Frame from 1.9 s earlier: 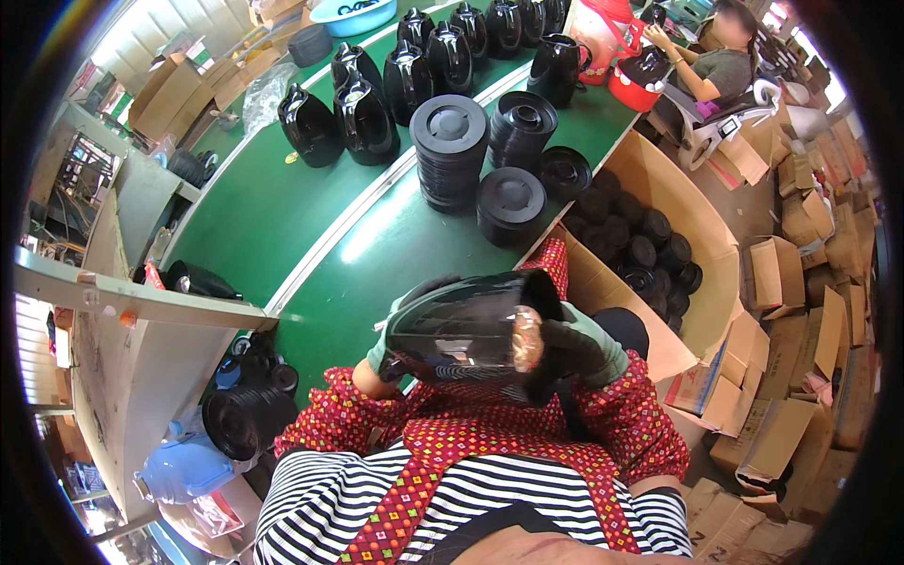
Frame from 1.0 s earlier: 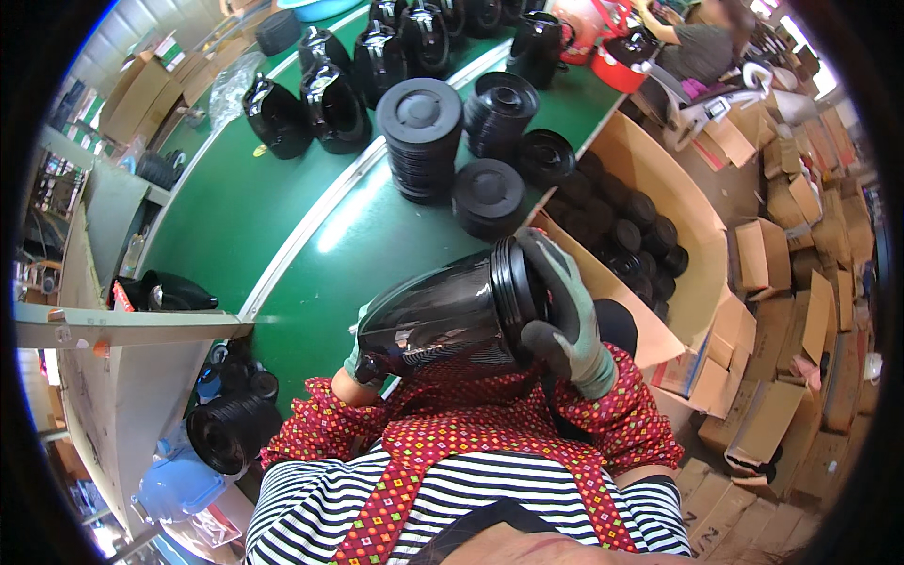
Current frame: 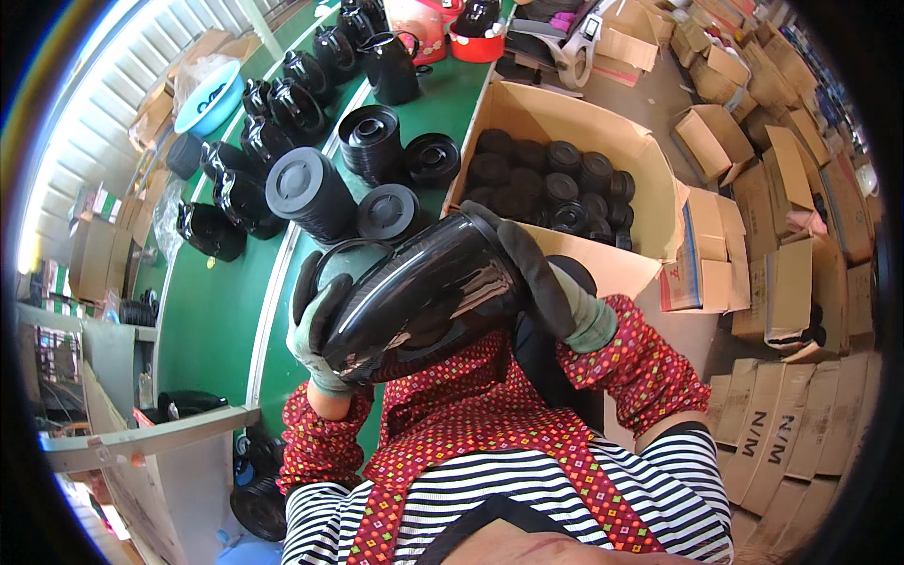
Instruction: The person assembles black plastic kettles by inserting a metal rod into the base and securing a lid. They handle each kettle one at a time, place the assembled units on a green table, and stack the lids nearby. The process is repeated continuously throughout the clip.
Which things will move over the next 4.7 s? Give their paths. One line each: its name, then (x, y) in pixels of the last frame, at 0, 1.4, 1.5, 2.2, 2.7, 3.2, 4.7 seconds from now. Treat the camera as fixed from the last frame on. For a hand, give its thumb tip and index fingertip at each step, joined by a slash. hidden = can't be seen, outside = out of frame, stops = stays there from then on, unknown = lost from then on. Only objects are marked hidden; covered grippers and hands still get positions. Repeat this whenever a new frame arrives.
black plastic kettle: (421, 301) (426, 338) (428, 337) (465, 344) (452, 337) (444, 340) (445, 320)
round black base lid: (497, 251) (502, 322) (511, 318) (556, 321) (563, 333) (547, 335) (520, 315)
left hand: (387, 314)/(342, 279) (417, 353)/(394, 299) (417, 353)/(393, 299) (405, 329)/(392, 292) (402, 326)/(399, 287) (404, 332)/(407, 290) (400, 298)/(397, 260)
right hand: (496, 231)/(464, 211) (494, 356)/(481, 258) (500, 344)/(484, 253) (537, 256)/(483, 261) (557, 282)/(504, 254) (529, 297)/(490, 283) (499, 319)/(513, 265)

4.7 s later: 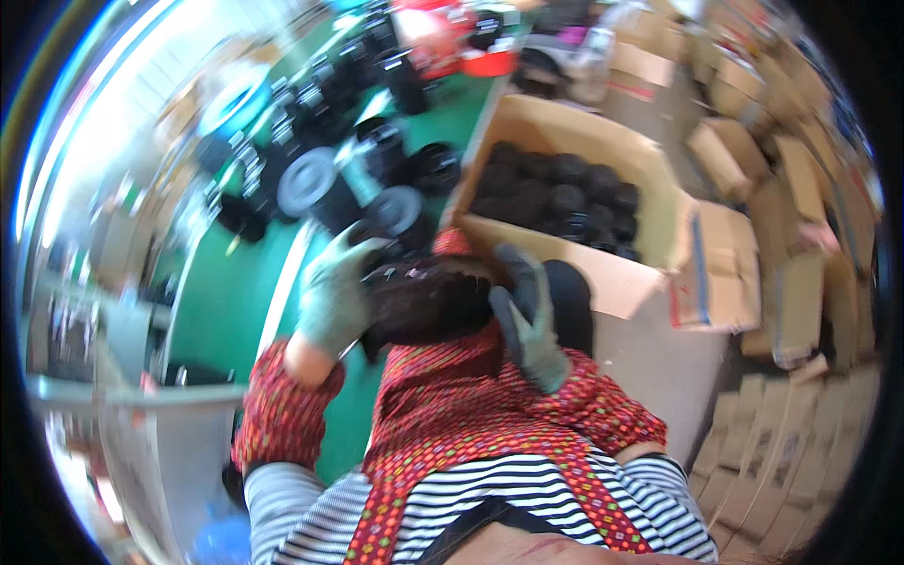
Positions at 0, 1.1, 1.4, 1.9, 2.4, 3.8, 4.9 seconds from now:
black plastic kettle: (427, 299) (444, 283) (461, 290) (495, 355) (476, 319) stops
round black base lid: (497, 297) hidden hidden (498, 305) (466, 291) stops
metal T-handle wrench: (324, 333) (324, 333) (324, 333) (370, 336) (419, 250) (477, 216) (479, 245)
left hand: (391, 283)/(389, 248) (444, 335)/(452, 282) (456, 344)/(424, 290) (362, 371)/(347, 322) (384, 303)/(391, 253) (495, 244)/(499, 222) (465, 270)/(473, 250)
right hand: (481, 304)/(494, 254) (485, 331)/(450, 274) (558, 260)/(520, 252) (482, 305)/(493, 295) (475, 285)/(451, 251) (498, 305)/(483, 263) (496, 275)/(491, 227)

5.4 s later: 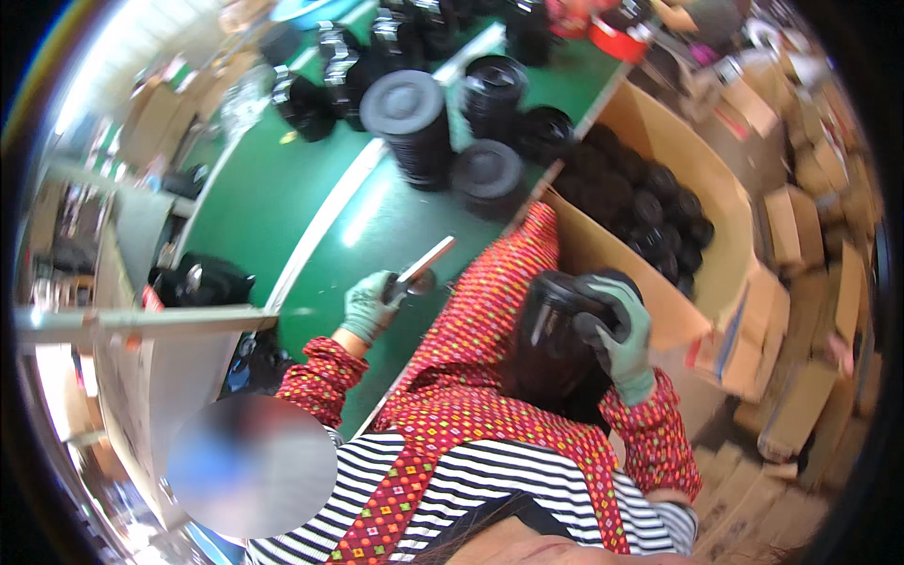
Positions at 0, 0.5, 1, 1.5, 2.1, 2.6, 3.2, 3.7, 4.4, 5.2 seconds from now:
black plastic kettle: (554, 346) (411, 258) (307, 147) (319, 138) stops
black plastic kettle: (215, 281) (215, 281) (215, 281) (210, 272) (285, 250) (474, 271) (416, 289) (426, 292) (481, 309) (523, 325)
round black base lid: (486, 169) (486, 169) (486, 169) (486, 169) (486, 169) (486, 169) (491, 175) (500, 213) (573, 307) (601, 320)
metal T-handle wrench: (421, 268) (401, 280) (368, 298) stops
left hand: (405, 289)/(396, 272) (390, 336)/(395, 303) (312, 155)/(318, 166) (236, 230)/(204, 257) (319, 281)/(307, 265) (370, 262)/(353, 223) (426, 310)/(437, 264) (439, 307)/(453, 264) (474, 309)/(478, 260) (474, 303)/(483, 239)
right hand: (580, 322)/(589, 287) (518, 202)/(486, 216) (473, 288)/(466, 256) (468, 294)/(463, 265) (422, 258)/(433, 205) (551, 273)/(520, 255) (475, 212)/(477, 169) (484, 251)/(499, 172) (560, 359)/(573, 257) (607, 275)/(575, 247)

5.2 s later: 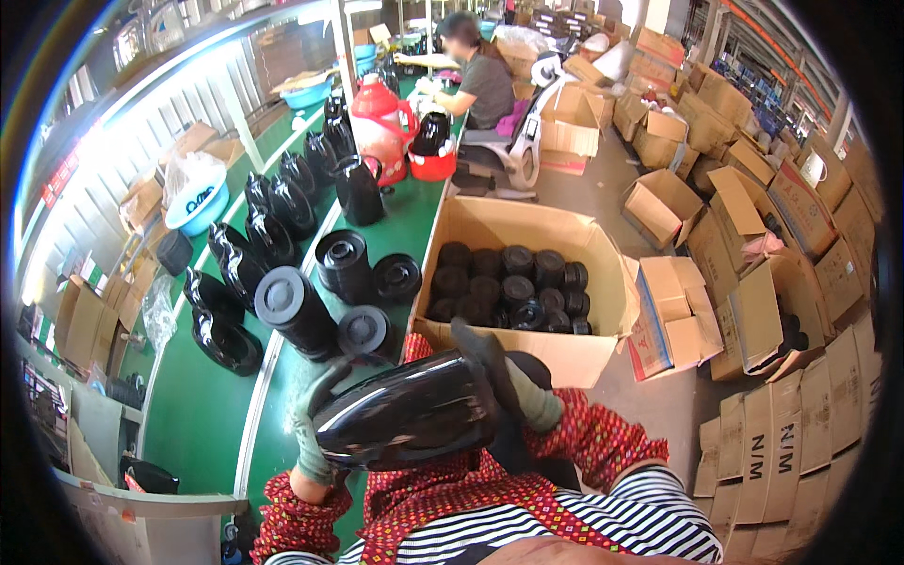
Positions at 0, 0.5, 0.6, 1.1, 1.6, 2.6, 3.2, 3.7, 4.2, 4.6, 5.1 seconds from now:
black plastic kettle: (405, 412) (415, 423) (425, 414) (413, 456) (438, 432) (423, 423) (415, 412) (496, 417) (460, 442) (425, 392) (425, 392)
round black base lid: (487, 388) (501, 409) (519, 402) (495, 466) (542, 419) hidden hidden (512, 364) (451, 407) (426, 384) (426, 384)
metal T-handle wrench: (336, 428) (336, 428) (336, 428) (336, 428) (336, 428) (336, 428) (336, 428) (336, 428) (346, 413) (431, 372) (442, 358)
left hand: (370, 417)/(359, 373) (380, 434)/(373, 388) (387, 421)/(376, 378) (438, 446)/(437, 401) (362, 412)/(383, 381) (414, 478)/(416, 414) (426, 451)/(415, 412) (401, 478)/(369, 428) (344, 441)/(332, 405) (409, 374)/(411, 338) (526, 399)/(532, 359)
right hand: (465, 353)/(436, 349) (498, 384)/(462, 349) (507, 377)/(468, 345) (506, 524)/(458, 477) (536, 429)/(517, 373) (460, 460)/(425, 419) (471, 424)/(466, 380) (498, 366)/(499, 357) (469, 407)/(455, 389) (433, 360)/(411, 336) (415, 363)/(415, 372)

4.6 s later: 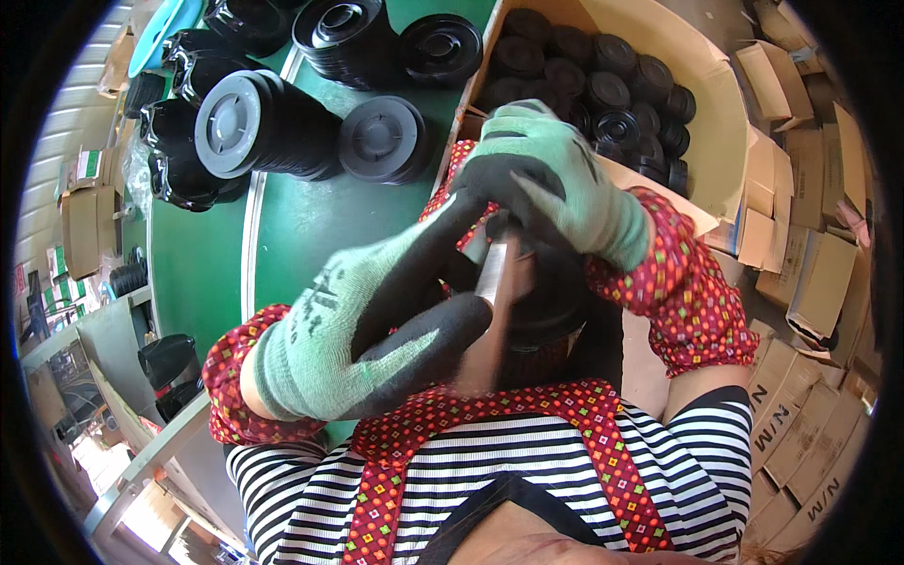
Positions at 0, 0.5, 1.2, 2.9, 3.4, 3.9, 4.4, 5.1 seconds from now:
black plastic kettle: (537, 332) (537, 332) (537, 332) (516, 376) (527, 355) (352, 281) (177, 206) (172, 185)
round black base lid: (544, 297) (544, 297) (544, 297) (517, 325) (550, 307) hidden hidden hidden
metal T-handle wrench: (494, 282) (514, 242) (507, 258) (474, 177) (347, 253) (342, 265) (336, 279) (336, 279)
left hand: (450, 294)/(461, 189) (625, 326)/(657, 266) (591, 404)/(616, 356) (438, 180)/(439, 156) (349, 262)/(326, 246) (334, 352)/(332, 321) (184, 201)/(190, 206) (158, 313)/(151, 346)
right hand: (494, 204)/(461, 164) (463, 214)/(462, 220) (465, 254)/(447, 234) (534, 315)/(543, 239) (548, 281)/(549, 245) (461, 214)/(432, 201) (431, 292)/(416, 263) (445, 298)/(426, 278)

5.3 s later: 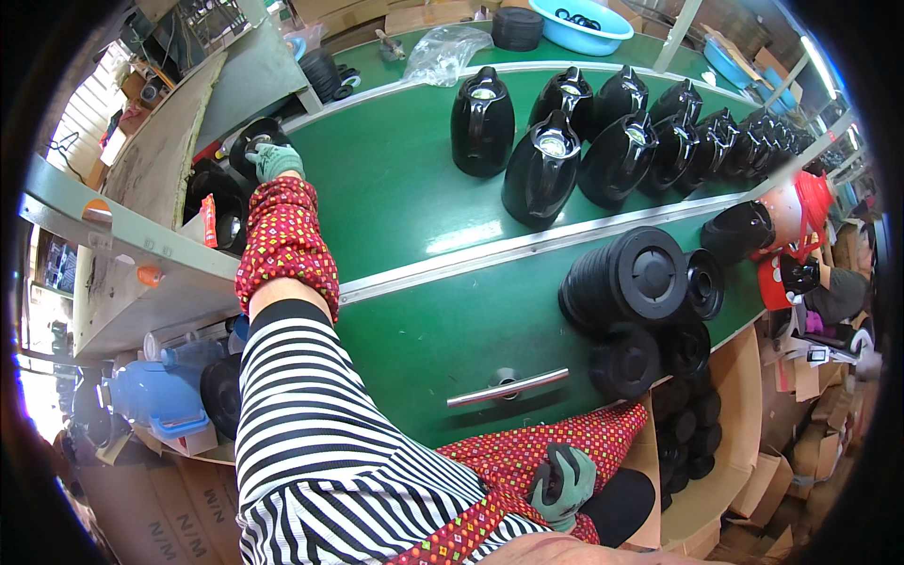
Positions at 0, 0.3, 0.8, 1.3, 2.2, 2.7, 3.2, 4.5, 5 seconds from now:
black plastic kettle: (260, 150) (316, 158) (506, 407) (566, 476) (501, 424) (552, 488) (590, 509) (556, 534) (599, 535)
round black base lid: (629, 362) (629, 362) (629, 362) (629, 362) (628, 359) (617, 529) (641, 529) outside (628, 543)
left hand: (286, 144)/(258, 149) (321, 149)/(291, 146) (438, 417)/(462, 405) (510, 427)/(528, 352) (492, 437)/(517, 404) (522, 481)/(555, 448) (558, 478)/(584, 401) (543, 496)/(579, 473) (573, 483)/(600, 417)
right hand: (542, 469)/(553, 452) (542, 464)/(554, 446) (557, 438)/(592, 375) (623, 517)/(606, 476) (602, 377)/(646, 336) outside/(648, 499) (640, 555)/(666, 495) outside (667, 537)/(676, 492)

